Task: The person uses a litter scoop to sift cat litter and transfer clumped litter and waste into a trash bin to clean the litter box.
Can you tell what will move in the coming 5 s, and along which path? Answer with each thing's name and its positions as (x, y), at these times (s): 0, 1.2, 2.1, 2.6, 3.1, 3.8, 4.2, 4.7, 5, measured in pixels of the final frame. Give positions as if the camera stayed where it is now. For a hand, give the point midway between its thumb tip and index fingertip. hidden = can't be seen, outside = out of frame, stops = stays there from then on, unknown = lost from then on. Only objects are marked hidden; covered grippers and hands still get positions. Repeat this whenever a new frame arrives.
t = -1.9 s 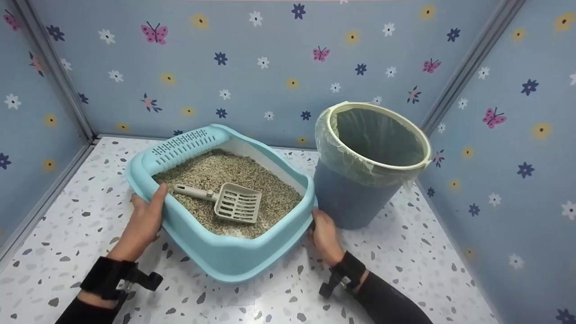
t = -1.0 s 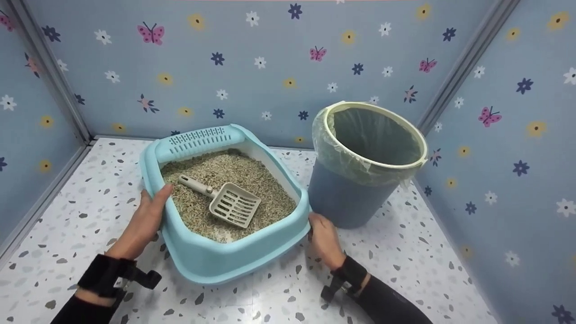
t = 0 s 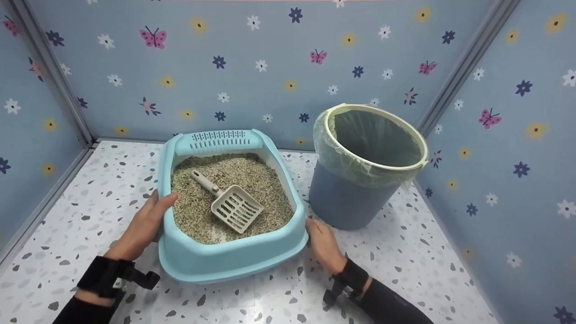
beige slotted litter scoop: (229, 202) (229, 202) (229, 202) (229, 202) (229, 202) (233, 212) (236, 213) (229, 184) (230, 165)
left hand: (162, 184) (164, 187) (169, 190) (166, 191) (171, 183) stops
right hand: (298, 218) (292, 213) (293, 205) (295, 209) (265, 189) (219, 196) (225, 197) (241, 167) (250, 161)

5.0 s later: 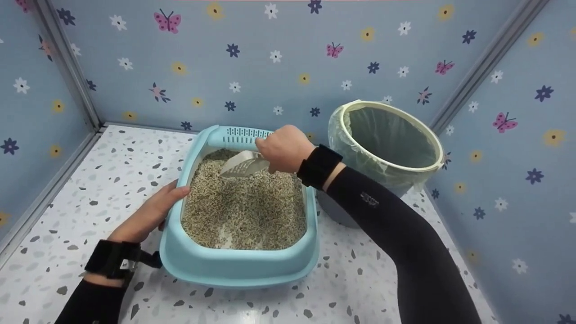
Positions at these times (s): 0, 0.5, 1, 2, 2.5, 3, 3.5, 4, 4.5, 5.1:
beige slotted litter scoop: (248, 164) (241, 145) (230, 153) (235, 157) (243, 157) (254, 158) (249, 157) (249, 158) (263, 159) (267, 166)
right hand: (263, 158) (260, 146) (247, 154) (248, 160) (257, 164) (273, 161) (267, 161) (261, 166) (271, 166) (282, 164)

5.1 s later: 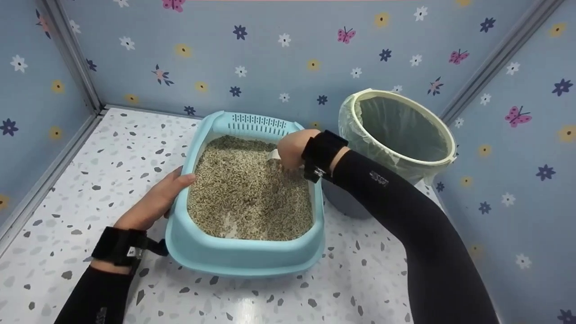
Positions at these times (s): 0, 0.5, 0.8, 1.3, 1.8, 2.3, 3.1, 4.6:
beige slotted litter scoop: (275, 155) (271, 148) (277, 159) (288, 180) (286, 183) (306, 180) (306, 196) (281, 194)
gray-brown litter clump: hidden (293, 201) (293, 201) (293, 201) (293, 201) (293, 201) (293, 201) (251, 215)
right hand: (290, 153) (281, 154) (285, 156) (288, 156) (286, 157) (284, 147) (306, 174) (288, 171)

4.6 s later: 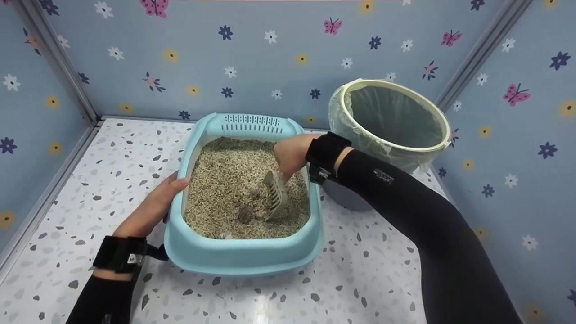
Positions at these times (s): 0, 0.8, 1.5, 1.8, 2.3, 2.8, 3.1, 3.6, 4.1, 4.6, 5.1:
beige slotted litter scoop: (276, 192) (279, 201) (245, 213) (228, 213) (223, 210) (244, 172) (246, 160) (253, 156) (268, 164) (278, 174) (276, 173)
gray-brown litter clump: (245, 214) (244, 214) (216, 219) (210, 219) (207, 212) (231, 170) (234, 158) (245, 156) (259, 163) (270, 174) (267, 174)
right hand: (281, 168) (289, 174) (265, 204) (250, 209) (244, 204) (265, 169) (271, 160) (278, 158) (291, 167) (298, 175) (297, 175)

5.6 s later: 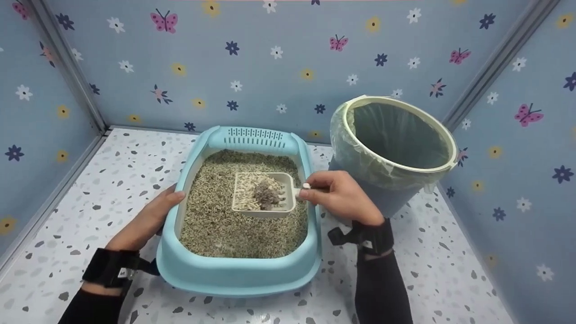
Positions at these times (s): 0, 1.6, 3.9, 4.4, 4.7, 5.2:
beige slotted litter scoop: (273, 193) (281, 200) hidden (270, 208) (271, 202) (290, 200)
gray-brown litter clump: (265, 194) (277, 207) hidden (264, 220) (263, 215) (282, 211)

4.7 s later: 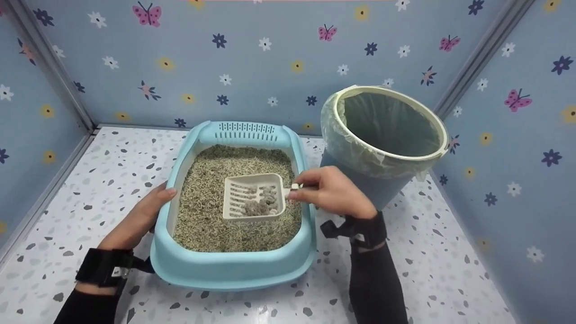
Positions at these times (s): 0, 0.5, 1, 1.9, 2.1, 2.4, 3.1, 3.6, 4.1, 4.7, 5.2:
beige slotted litter scoop: (264, 195) (282, 193) (274, 201) (271, 180) (273, 171) (286, 153) (348, 111) (386, 108) (392, 117) (389, 124) (388, 121)
gray-brown litter clump: (256, 208) (275, 204) (269, 213) (263, 190) (266, 179) (278, 161) (339, 115) (376, 112) (382, 127) (383, 134) hidden
right hand: (290, 194) (297, 189) (292, 194) (292, 181) (296, 171) (310, 156) (369, 122) (402, 123) (408, 128) (407, 129) (411, 134)

